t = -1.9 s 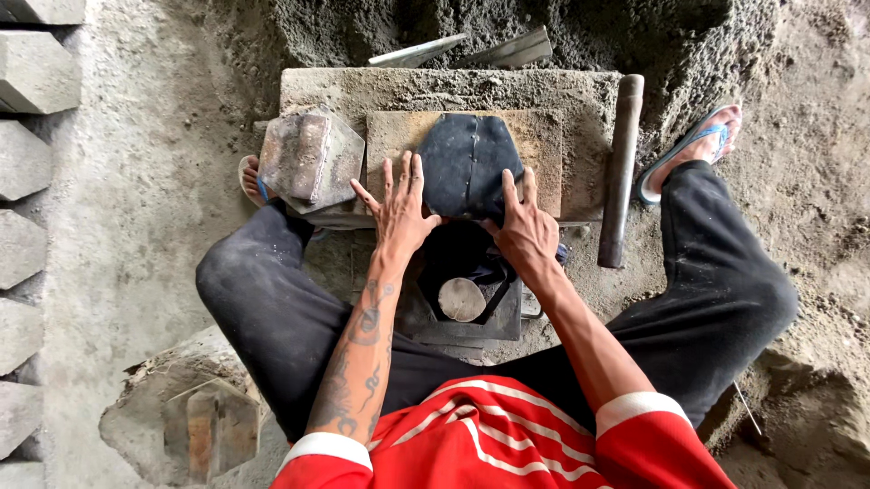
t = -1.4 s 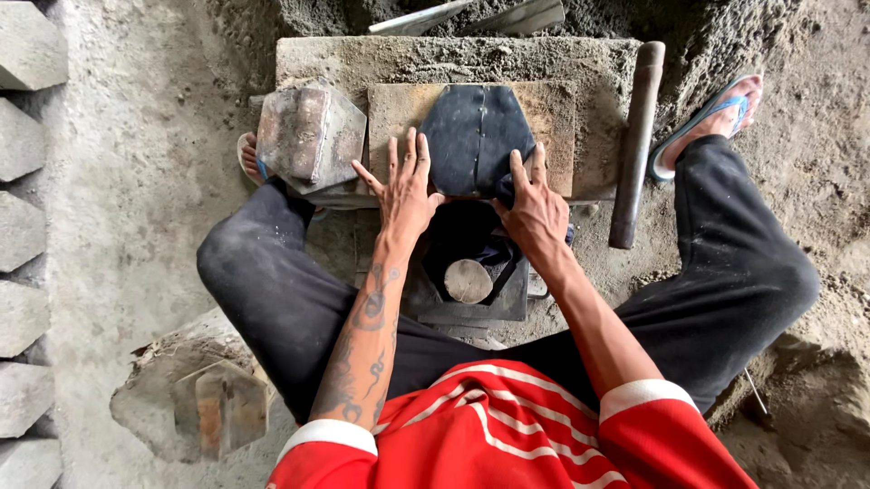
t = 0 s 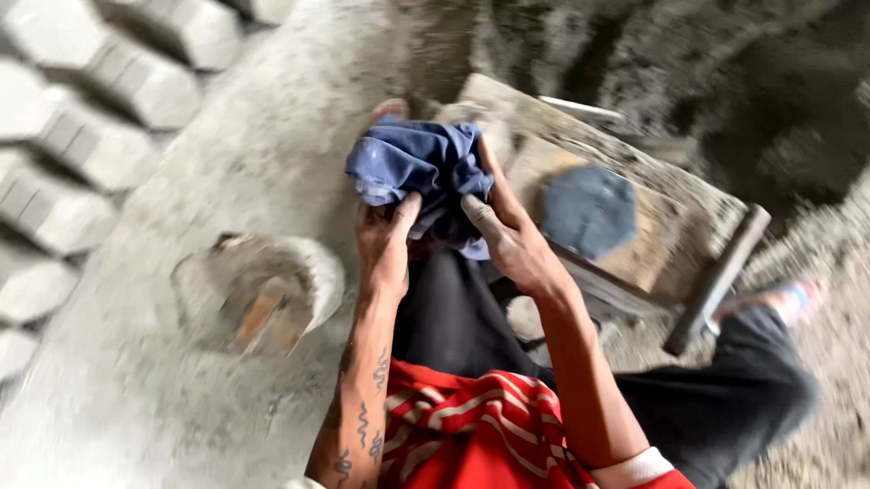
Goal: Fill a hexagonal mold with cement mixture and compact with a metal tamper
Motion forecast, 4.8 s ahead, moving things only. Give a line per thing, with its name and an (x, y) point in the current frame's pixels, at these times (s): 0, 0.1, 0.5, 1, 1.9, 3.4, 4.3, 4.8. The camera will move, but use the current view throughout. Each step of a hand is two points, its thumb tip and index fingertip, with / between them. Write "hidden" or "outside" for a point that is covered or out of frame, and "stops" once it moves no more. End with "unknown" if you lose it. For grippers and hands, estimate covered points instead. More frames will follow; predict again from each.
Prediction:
dark blue cloth: (421, 174) (307, 191) (67, 469) outside (285, 477) hidden hidden hidden
square steel mold with hexagonal opening and handles: (544, 315) (544, 315) (544, 315) (544, 315) (544, 315) (544, 315) (544, 315) (516, 318)
left hand: (425, 191)/(390, 171) (351, 203)/(318, 184) (188, 423)/(178, 410) outside (375, 271)/(376, 267) (544, 238)/(565, 190) (544, 242)/(561, 194) (457, 263)/(445, 267)
right hand: (473, 193)/(483, 135) (391, 202)/(410, 124) (177, 426)/(157, 378) (272, 488)/(260, 450) (416, 253)/(404, 246) (592, 262)/(629, 224) (583, 265)/(622, 228) (572, 338)/(586, 343)

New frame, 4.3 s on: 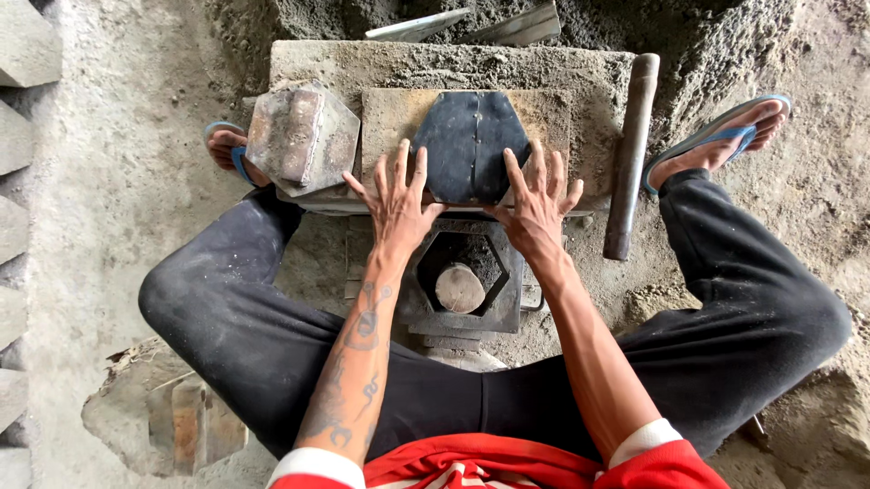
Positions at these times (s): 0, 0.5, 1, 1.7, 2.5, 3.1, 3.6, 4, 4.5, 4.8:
square steel mold with hexagonal opening and handles: (461, 276) (464, 281) (462, 292) (480, 190) (480, 130) stops
left hand: (437, 209)/(425, 151) (381, 255)/(374, 263) (372, 264)/(364, 261) (347, 134)/(347, 169) (436, 103)/(388, 62) (388, 133)/(368, 92) (478, 86)/(457, 24) (461, 164)/(428, 103) (427, 115)/(394, 73) (432, 100)/(407, 57)
right hand: (487, 214)/(506, 156) (527, 271)/(543, 268) (550, 314)/(562, 307) (612, 146)/(597, 175) (567, 105)/(605, 79) (522, 35)/outside (584, 105)/(593, 66) (575, 106)/(564, 61) (502, 118)/(553, 76) (503, 75)/(541, 33)

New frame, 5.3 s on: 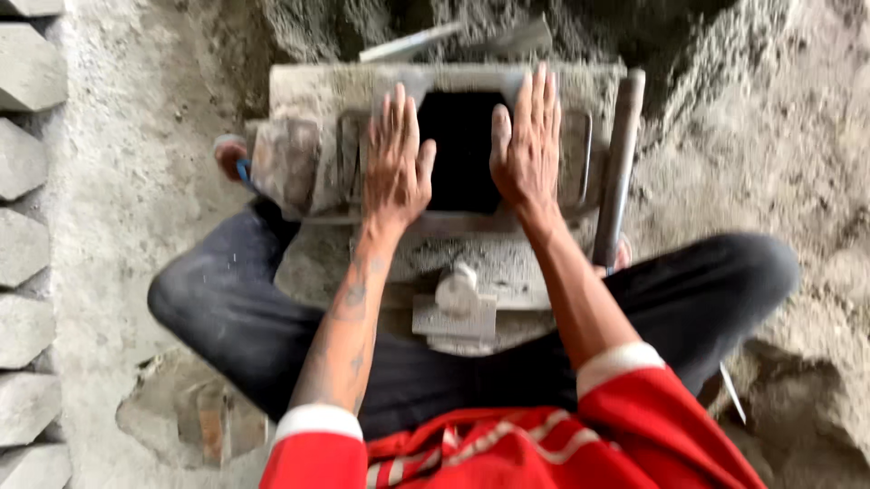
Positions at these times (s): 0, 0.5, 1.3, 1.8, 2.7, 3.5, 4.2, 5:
flat narrow scraper blade: (411, 42) (411, 42) (427, 50) outside (401, 16) outside (402, 49) (381, 97)
wide metal scraper blade: (514, 41) (514, 41) (502, 55) outside (497, 63) outside (509, 20) (466, 77)
left hand: (432, 145)/(411, 100) (435, 149)/(410, 108) (422, 74)/(410, 72) outside (406, 34)/(404, 43) outside (416, 79)/(399, 73) (386, 144)/(374, 112)
right hand: (495, 119)/(525, 80) (488, 152)/(521, 113) (503, 56)/(499, 56) outside (497, 67)/(491, 68) (512, 30)/(520, 4) (535, 84)/(531, 75) (536, 104)/(513, 89)

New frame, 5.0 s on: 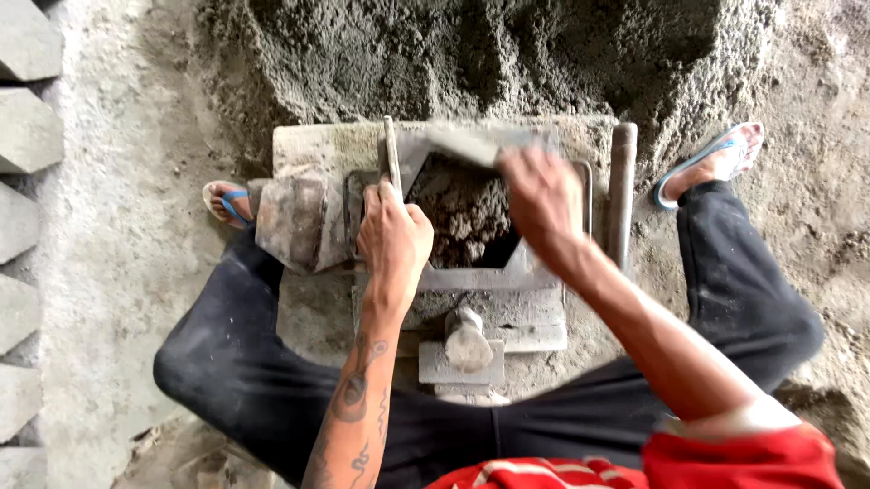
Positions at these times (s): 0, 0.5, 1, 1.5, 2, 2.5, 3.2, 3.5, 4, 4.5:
flat narrow scraper blade: (394, 170) (421, 35) (430, 84) (435, 84) (405, 25) (436, 119) (392, 168) (417, 141) (479, 139) (633, 52)
wide metal scraper blade: (473, 147) (551, 75) (526, 124) (508, 121) (518, 86) (491, 105) (541, 122) (545, 144) (494, 223) (665, 199)
left hand: (399, 213)/(386, 182) (394, 58)/(394, 60) (408, 107)/(415, 103) (408, 109)/(420, 100) (389, 62)/(396, 64) (428, 160)/(418, 148) (412, 196)/(397, 182) (416, 185)/(412, 165) (440, 157)/(470, 156) (605, 59)/(600, 57)
right hand: (542, 170)/(519, 157) (569, 61)/(554, 49) (506, 122)/(497, 121) (497, 114)/(492, 125) (519, 69)/(500, 69) (535, 152)/(535, 134) (537, 197)/(526, 180) (570, 223)/(552, 207) (538, 225)/(529, 216) (682, 217)/(674, 197)

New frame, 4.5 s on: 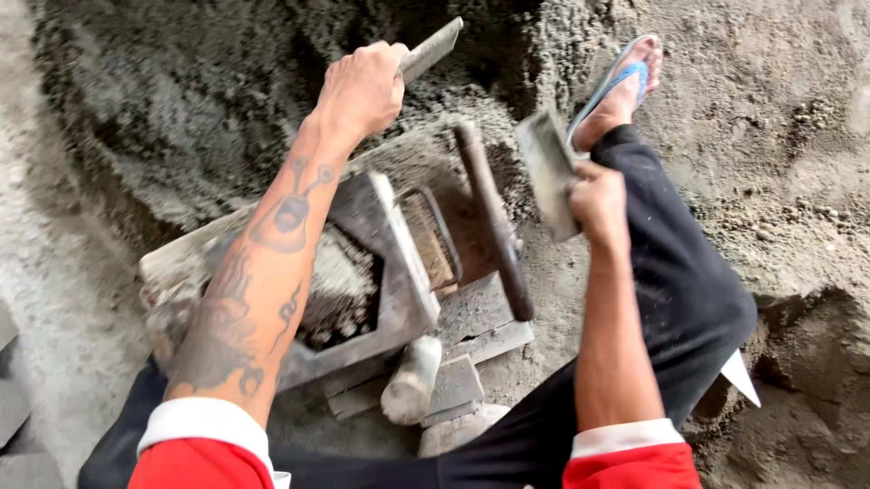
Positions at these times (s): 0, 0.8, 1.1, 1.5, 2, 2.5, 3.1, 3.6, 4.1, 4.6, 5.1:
flat narrow scraper blade: (426, 53) (437, 83) (434, 56) (342, 110) (242, 255) (231, 312) (254, 249) (217, 255) (230, 279) (252, 246) (284, 234)
wide metal scraper blade: (549, 174) (509, 165) (524, 133) (451, 179) (330, 190) (282, 239) (350, 208) (335, 305) (299, 254) (347, 226) (350, 301)
left hand: (401, 72)/(396, 72) (415, 87)/(412, 98) (403, 74)/(404, 81) (306, 144)/(317, 140) (246, 304)/(254, 277) (252, 342)/(239, 313) (259, 279)/(255, 255) (228, 303)/(248, 264) (248, 320)/(235, 292) (268, 297)/(264, 257) (253, 272)/(289, 244)
right hand: (574, 186)/(558, 169) (506, 151)/(502, 139) (525, 120)/(518, 107) (456, 165)/(449, 143) (386, 230)/(370, 208) (359, 233)/(313, 226) (421, 271)/(407, 259) (375, 273)/(382, 271) (377, 242)/(340, 244) (414, 273)/(403, 258) (390, 282)/(387, 275)

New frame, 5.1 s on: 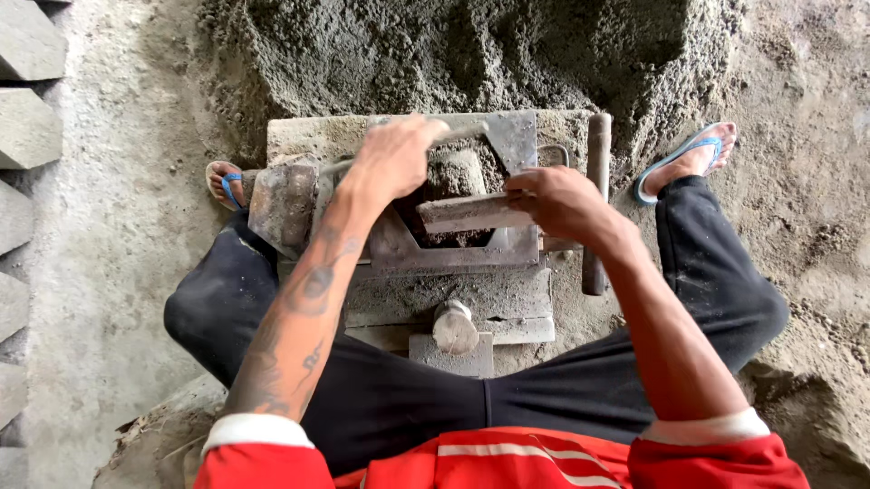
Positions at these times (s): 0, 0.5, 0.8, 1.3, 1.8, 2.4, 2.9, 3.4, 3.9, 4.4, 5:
flat narrow scraper blade: (449, 134) (399, 75) (397, 75) (419, 106) (392, 94) stops
wide metal scraper blade: (476, 212) (473, 145) (502, 69) (461, 109) (480, 82) stops
hexagonal metal tamper with rusty orange bar: (209, 469) (209, 469) (209, 469) (209, 469) (209, 469) (209, 469) (217, 480) (217, 456) (267, 302) (467, 178) (468, 192)
left hand: (411, 154)/(440, 147) (367, 98)/(384, 92) (376, 85)/(388, 91) (390, 120)/(410, 109) (410, 79)/(405, 100) (274, 285)/(278, 285) outside (223, 470)/(203, 476) (270, 321)/(239, 301) (461, 185)/(465, 155) (448, 193)/(458, 176)
right hand: (518, 207)/(512, 203) (524, 143)/(512, 150) (548, 52)/(532, 62) (488, 92)/(479, 103) (481, 82)/(488, 93) (303, 234)/(300, 227) (223, 458)/(192, 463) (211, 455)/(184, 440) (242, 288)/(254, 285) (501, 135)/(503, 165) (496, 164)/(490, 187)

